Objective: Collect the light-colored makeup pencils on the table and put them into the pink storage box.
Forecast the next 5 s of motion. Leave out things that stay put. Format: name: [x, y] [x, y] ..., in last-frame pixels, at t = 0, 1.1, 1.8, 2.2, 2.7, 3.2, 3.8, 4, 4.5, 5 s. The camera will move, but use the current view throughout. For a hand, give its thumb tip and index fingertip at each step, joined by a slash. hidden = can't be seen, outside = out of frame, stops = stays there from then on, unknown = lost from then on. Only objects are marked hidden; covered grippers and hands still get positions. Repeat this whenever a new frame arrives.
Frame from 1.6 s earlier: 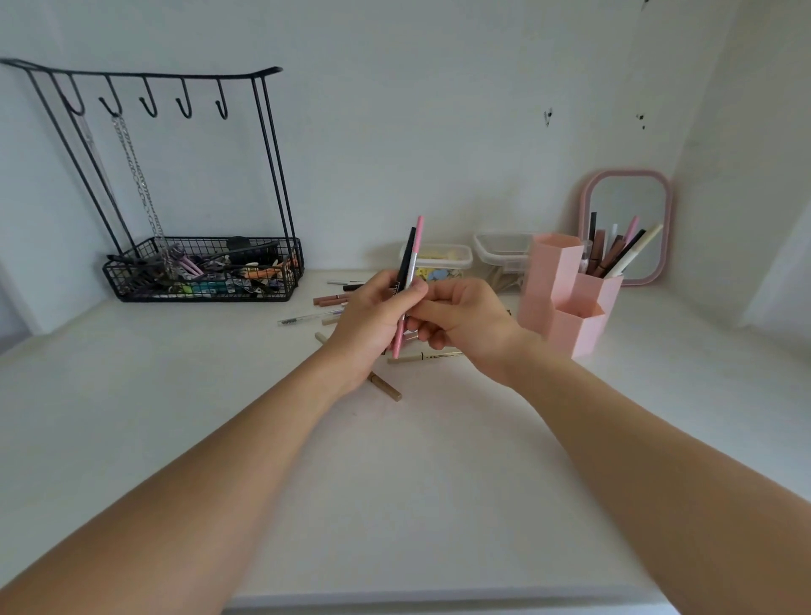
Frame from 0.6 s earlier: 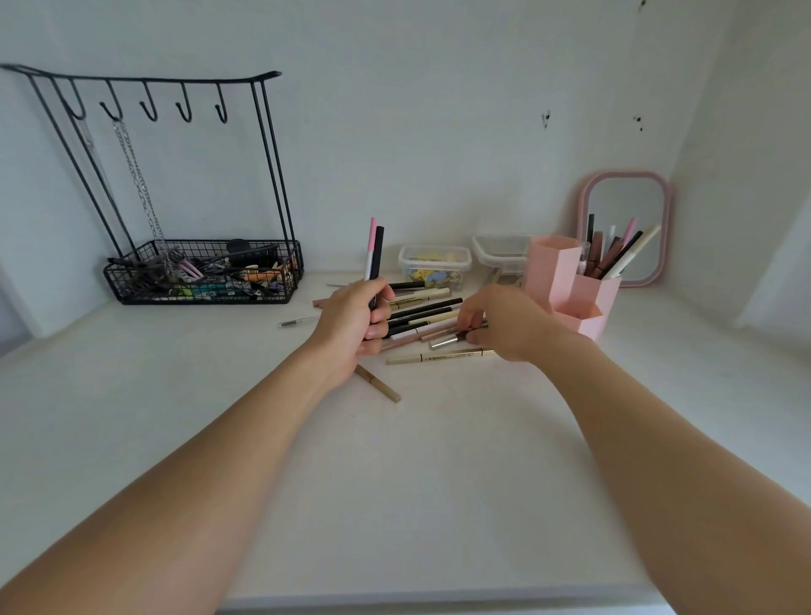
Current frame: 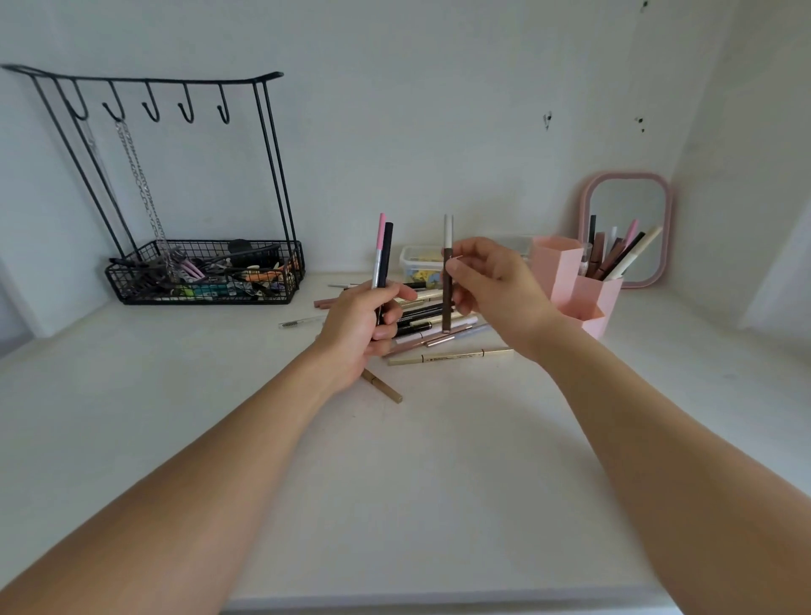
bunch of pink, black and silver makeup pencils: [381, 264] [362, 257] [359, 261] [357, 263] [376, 262] [404, 277] [353, 257] [341, 254] [342, 262] [389, 265]
brown pencil with silver cap: [447, 273] [367, 267] [362, 268] [368, 269] [376, 269] [401, 281] hidden hidden hidden hidden
slim gray and silver pencil: hidden [458, 337] [461, 342] [449, 313] [432, 269] [417, 281] [357, 245] [350, 246] [368, 250] [386, 255]
rose gold pencil: hidden [423, 346] [423, 346] [423, 346] [423, 346] [423, 346] [423, 346] [429, 346] [433, 290] [409, 276]
left hand: [396, 289]/[413, 300] [396, 273]/[379, 306] [391, 266]/[372, 300] [388, 270]/[370, 306] [410, 264]/[394, 309] [446, 308]/[425, 327] [385, 257]/[379, 302] [376, 265]/[359, 300] [376, 270]/[364, 307] [421, 264]/[416, 304]
right hand: [451, 265]/[446, 261] [472, 333]/[471, 333] [475, 336]/[469, 334] [469, 329]/[462, 329] [433, 268]/[434, 270] [416, 284]/[417, 286] [447, 327]/[445, 325] [454, 342]/[447, 337] [448, 305]/[445, 308] [411, 300]/[408, 293]

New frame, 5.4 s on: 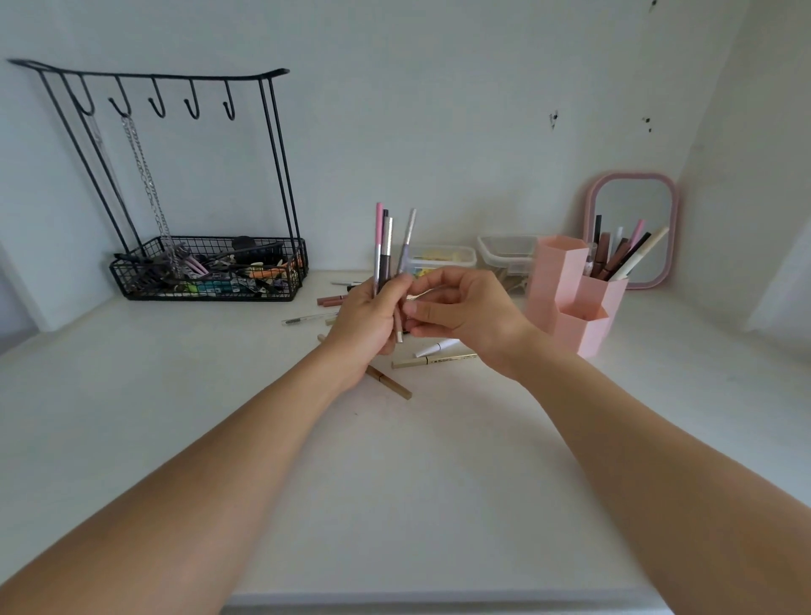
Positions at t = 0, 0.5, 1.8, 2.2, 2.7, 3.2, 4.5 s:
bunch of pink, black and silver makeup pencils: [387, 262] [358, 255] [390, 260] [334, 254] [329, 253] [368, 258] [354, 259]
rose gold pencil: [391, 260] [366, 245] hidden hidden hidden hidden hidden
white makeup pencil: [437, 347] [451, 341] [402, 264] [338, 251] [353, 252] [372, 253] hidden
black pencil with pale gold cap: hidden hidden hidden [399, 332] [417, 318] [404, 270] [360, 255]
black makeup pencil: hidden hidden hidden hidden [404, 333] [404, 333] [411, 354]
left hand: [408, 275]/[406, 303] [387, 258]/[382, 281] [420, 289]/[417, 297] [364, 265]/[359, 280] [363, 267]/[348, 287] [411, 257]/[392, 296] [400, 263]/[387, 291]
right hand: [411, 308]/[413, 296] [470, 336]/[457, 328] [396, 315]/[403, 290] [412, 331]/[402, 321] [428, 320]/[425, 319] [407, 290]/[404, 297] [429, 347]/[423, 346]

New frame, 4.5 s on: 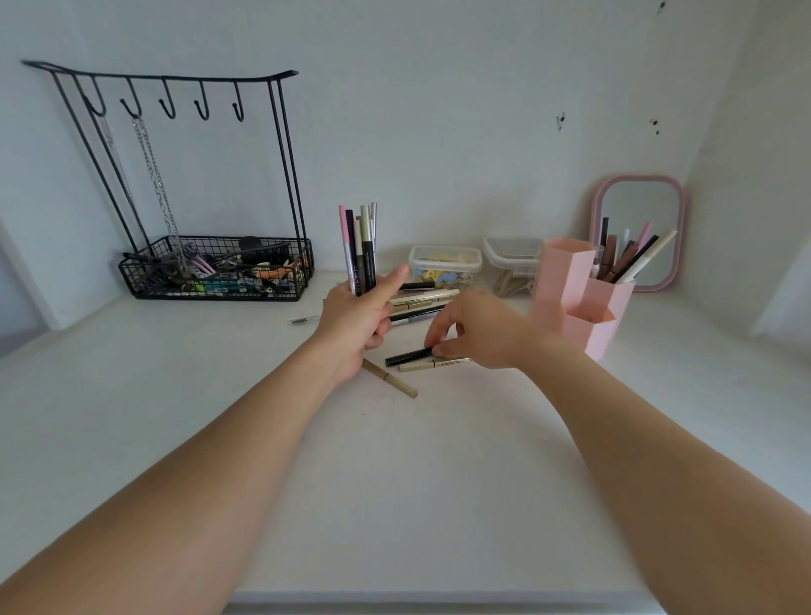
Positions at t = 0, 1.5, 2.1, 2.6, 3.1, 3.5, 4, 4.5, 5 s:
bunch of pink, black and silver makeup pencils: [361, 260] [360, 259] [354, 257] [358, 256] [392, 264] [402, 268] [329, 252] [358, 253] [403, 268]
black makeup pencil: [418, 355] [372, 260] [367, 254] [374, 253] [409, 257] hidden hidden hidden hidden
black pencil with white lettering: hidden [436, 309] [424, 324] [423, 330] [432, 257] [417, 263] [343, 241] [368, 251] [414, 264]
lavender pencil with silver cap: hidden hidden [431, 338] [431, 338] [431, 338] [431, 338] [439, 339] [438, 293] [422, 267]
left hand: [407, 264]/[394, 292] [395, 266]/[389, 280] [390, 270]/[379, 290] [394, 267]/[382, 290] [449, 295]/[421, 297] [427, 295]/[430, 297] [375, 255]/[351, 280] [396, 263]/[376, 284] [450, 313]/[419, 309]
right hand: [435, 348]/[429, 347] [445, 300]/[439, 284] [445, 320]/[437, 315] [443, 325]/[435, 324] [430, 266]/[431, 267] [413, 283]/[422, 288] [466, 336]/[454, 324] [461, 303]/[455, 304] [418, 292]/[421, 290]

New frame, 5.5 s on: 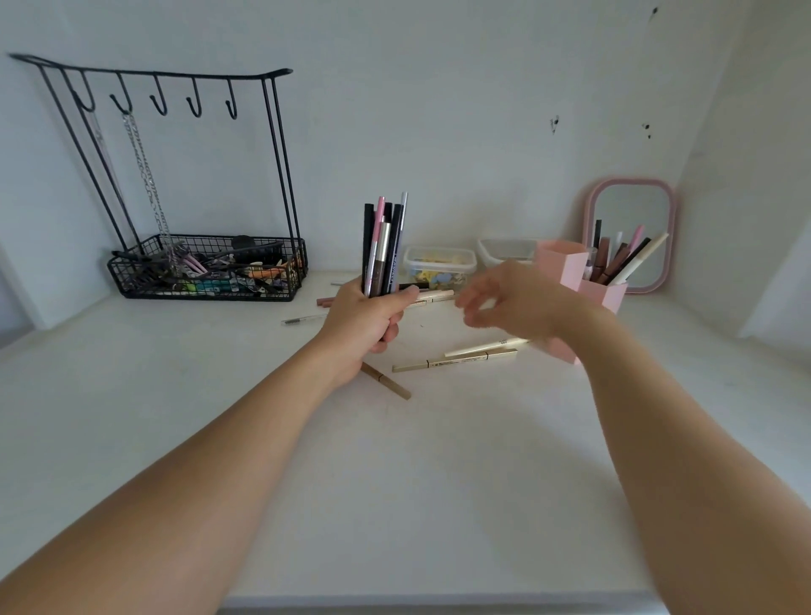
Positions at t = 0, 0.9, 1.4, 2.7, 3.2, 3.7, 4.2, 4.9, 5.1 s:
bunch of pink, black and silver makeup pencils: [381, 259] [380, 257] [410, 274] [483, 284] [554, 240] [648, 160] [576, 200] [557, 240] [554, 244]
cream makeup pencil: [485, 346] [450, 281] [424, 291] [505, 271] [582, 227] [688, 167] [596, 194] hidden hidden
left hand: [417, 292]/[394, 298] [438, 280]/[393, 300] [456, 318]/[427, 320] [453, 336]/[430, 281] [447, 327]/[437, 297] [446, 327]/[439, 300] [444, 326]/[439, 300] [441, 322]/[435, 297] [428, 314]/[419, 290]
right hand: [465, 316]/[458, 305] [449, 293]/[451, 290] [423, 302]/[421, 293] [447, 276]/[455, 305] [547, 259]/[558, 262] [612, 134]/[601, 159] [547, 198]/[546, 221] [526, 220]/[567, 204] [530, 202]/[573, 173]

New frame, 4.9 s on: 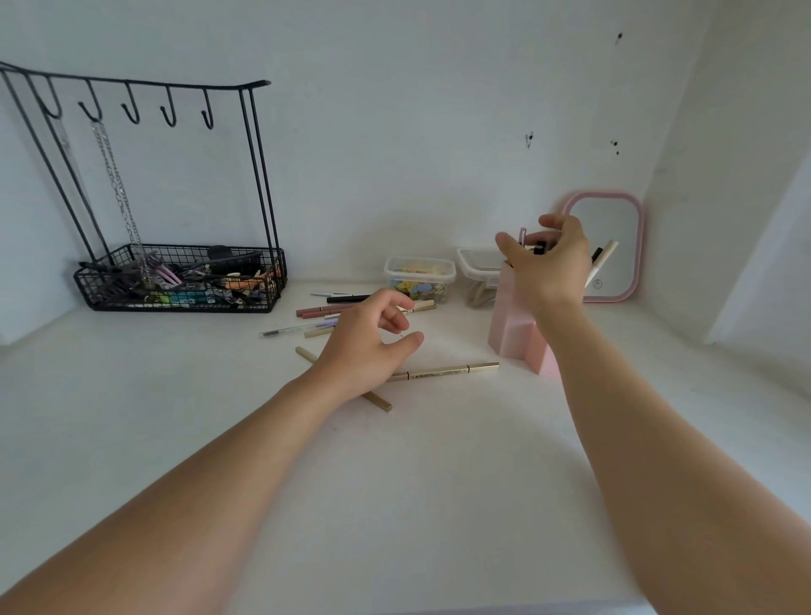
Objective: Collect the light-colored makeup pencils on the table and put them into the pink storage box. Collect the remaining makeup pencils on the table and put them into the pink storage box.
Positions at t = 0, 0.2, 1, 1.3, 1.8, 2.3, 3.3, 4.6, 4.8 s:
bunch of gold, cream and silver makeup pencils: [336, 313] [331, 314] [317, 317] [346, 343] [385, 355] [400, 355] [328, 271] [309, 266] [314, 264]
left hand: [421, 333]/[415, 308] [408, 325]/[399, 301] [338, 325]/[309, 307] [344, 323]/[334, 309] [362, 318]/[361, 310] [366, 272]/[378, 299] [353, 281]/[356, 303] [338, 274]/[332, 307] [352, 277]/[338, 308]
right hand: [502, 233]/[541, 218] [505, 216]/[546, 189] [325, 309]/[335, 298] [355, 331]/[354, 335] [401, 372]/[411, 360] [431, 348]/[434, 349] [400, 366]/[411, 372] [457, 363]/[457, 361] [449, 321]/[452, 321]

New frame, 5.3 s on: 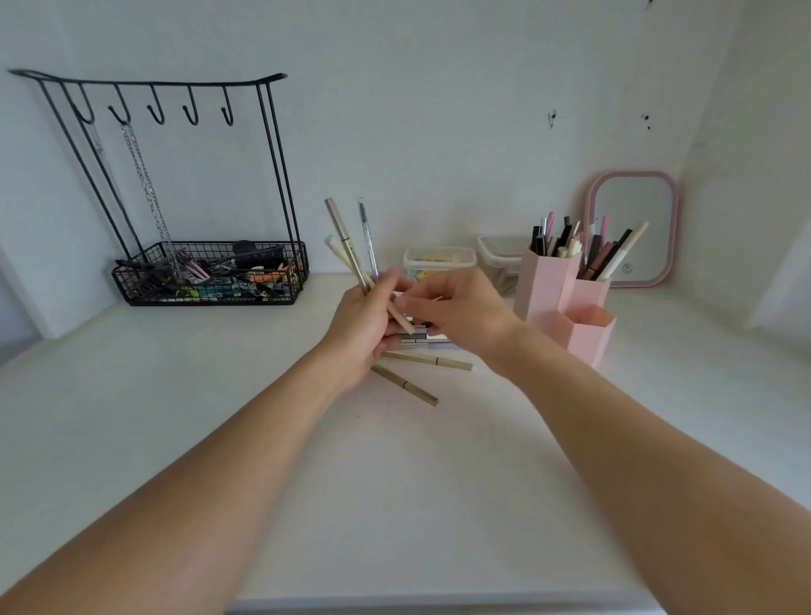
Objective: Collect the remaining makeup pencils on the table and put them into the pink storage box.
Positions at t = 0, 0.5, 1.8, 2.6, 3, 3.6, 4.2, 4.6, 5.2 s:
bunch of gold, cream and silver makeup pencils: [361, 266] [320, 256] [334, 261] [368, 259] [396, 272] [341, 254] [375, 258] [374, 259] [325, 255]
slim lilac and silver pencil: [465, 346] [465, 346] [465, 346] [426, 263] [409, 277] [351, 242] [388, 240] [397, 238] [335, 245]
white pencil with gray cap: hidden hidden [440, 345] [440, 345] [440, 345] [435, 347] [397, 268] [374, 271] [324, 260]
left hand: [399, 269]/[411, 295] [361, 273]/[344, 294] [361, 253]/[368, 298] [419, 267]/[402, 308] [436, 317]/[420, 330] [378, 264]/[354, 301] [431, 275]/[414, 302] [410, 272]/[418, 298] [359, 252]/[359, 295]
right hand: [401, 304]/[401, 309] [457, 342]/[459, 328] [439, 330]/[441, 319] [426, 285]/[427, 286] [406, 300]/[407, 298] [455, 351]/[456, 347] [404, 302]/[399, 301] [404, 305]/[393, 298] [434, 313]/[433, 317]

